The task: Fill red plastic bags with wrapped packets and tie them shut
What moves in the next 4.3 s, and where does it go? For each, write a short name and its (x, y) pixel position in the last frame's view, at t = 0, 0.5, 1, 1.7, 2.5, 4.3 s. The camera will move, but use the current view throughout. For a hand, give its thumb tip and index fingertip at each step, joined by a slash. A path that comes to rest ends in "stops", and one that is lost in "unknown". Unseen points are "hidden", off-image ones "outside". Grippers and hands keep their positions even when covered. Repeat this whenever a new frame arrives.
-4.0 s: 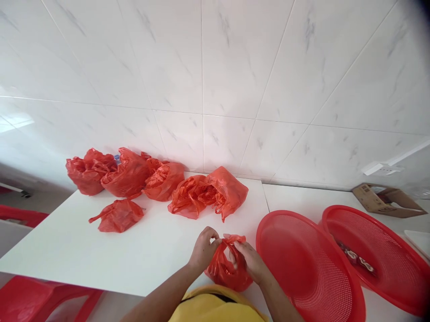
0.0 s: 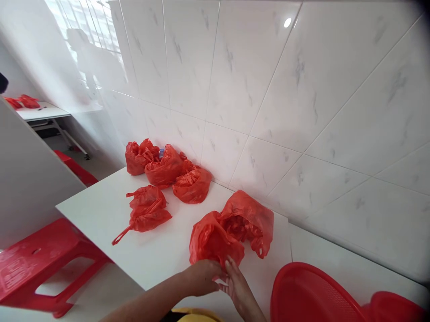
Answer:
red plastic bag: hidden (223, 265) (245, 255) (243, 272) (234, 269) (228, 279)
open red bag stuffed with spare bags: (214, 243) (204, 248) (207, 240) (209, 210) stops
left hand: (215, 287)/(224, 284) (201, 270)/(212, 246) (219, 237)/(217, 221) (238, 267)/(244, 256) (233, 250)/(232, 249) (219, 272)/(214, 265)
right hand: (227, 261)/(225, 256) (227, 276)/(228, 277) (270, 276)/(268, 270) (264, 273)/(260, 268) (236, 284)/(237, 287) (243, 299)/(241, 286)

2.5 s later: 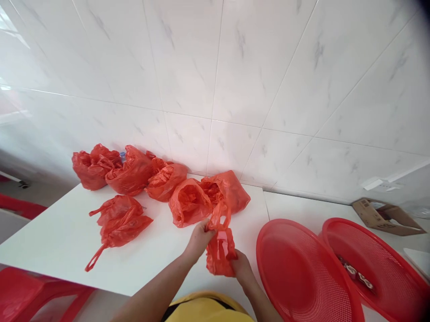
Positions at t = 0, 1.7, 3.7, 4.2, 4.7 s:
red plastic bag: (220, 246) (218, 256) hidden hidden (221, 247)
round red plastic basket: (375, 270) (375, 270) (385, 293) (350, 312) (338, 300)
left hand: (216, 231)/(216, 230) (207, 254)/(202, 250) unknown
right hand: (226, 257)/(226, 259) (234, 267)/(231, 257) (338, 274)/(330, 272) (281, 279)/(271, 276) (275, 264)/(268, 263)

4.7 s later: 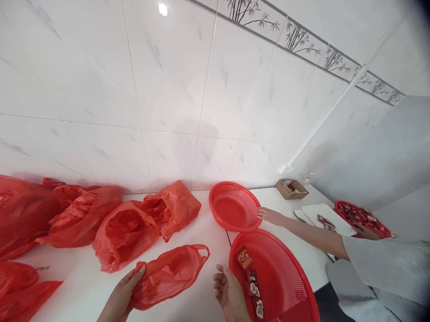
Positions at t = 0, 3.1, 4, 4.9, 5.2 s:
red plastic bag: (167, 276) (172, 270) (162, 269) (167, 266) (170, 271)
bunch of wrapped packets: (252, 283) (244, 252) (168, 261) (171, 263) (176, 269)
left hand: (151, 265)/(152, 264) (151, 265)/(152, 270) (145, 268)/(150, 266) (126, 262)/(129, 256) (132, 266)/(136, 253)
right hand: (224, 265)/(219, 267) (238, 250)/(240, 245) (187, 254)/(191, 236) (197, 236)/(197, 240) (204, 231)/(201, 244)

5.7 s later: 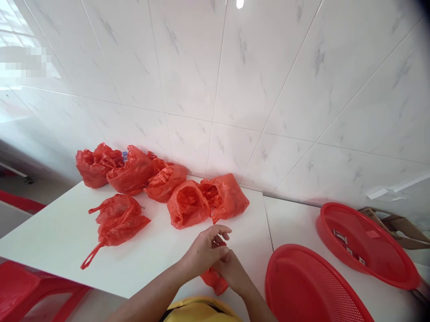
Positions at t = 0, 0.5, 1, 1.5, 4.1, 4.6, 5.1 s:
red plastic bag: (216, 276) (214, 277) (215, 272) (216, 271) (119, 206) stops
left hand: (222, 249)/(229, 234) (216, 254)/(223, 256) (212, 249)/(216, 253) (213, 249)/(213, 251) (172, 232)/(177, 220) (191, 214)/(192, 208) (189, 232)/(194, 235)
right hand: (210, 256)/(211, 263) (226, 240)/(222, 254) (226, 242)/(217, 253) (223, 254)/(222, 244) unknown

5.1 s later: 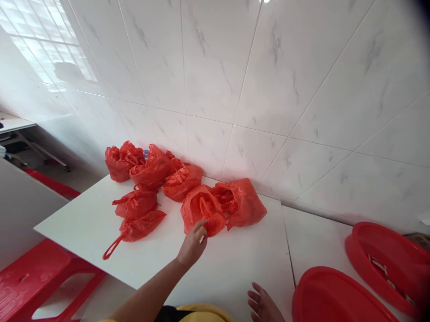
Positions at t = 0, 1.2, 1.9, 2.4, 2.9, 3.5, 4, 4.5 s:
red plastic bag: (210, 217) (234, 263) (235, 263) (225, 257) (253, 250) (245, 273) (243, 259) (246, 263)
left hand: (204, 236)/(209, 240) (213, 232)/(212, 230) (228, 268)/(229, 243) (217, 267)/(215, 235) (209, 261)/(210, 249) (230, 249)/(227, 247) (219, 255)/(218, 248) (219, 242)/(221, 242)

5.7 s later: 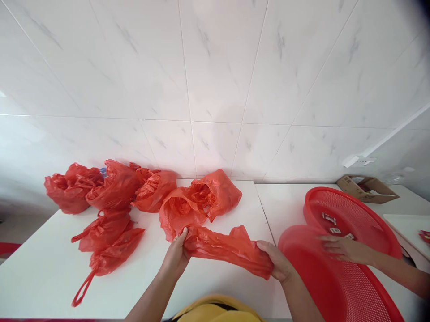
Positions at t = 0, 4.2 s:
bunch of wrapped packets: (337, 228) (292, 242)
left hand: (189, 228)/(192, 228) (207, 243)/(208, 242)
right hand: (256, 242)/(253, 248) (286, 239)/(287, 238)

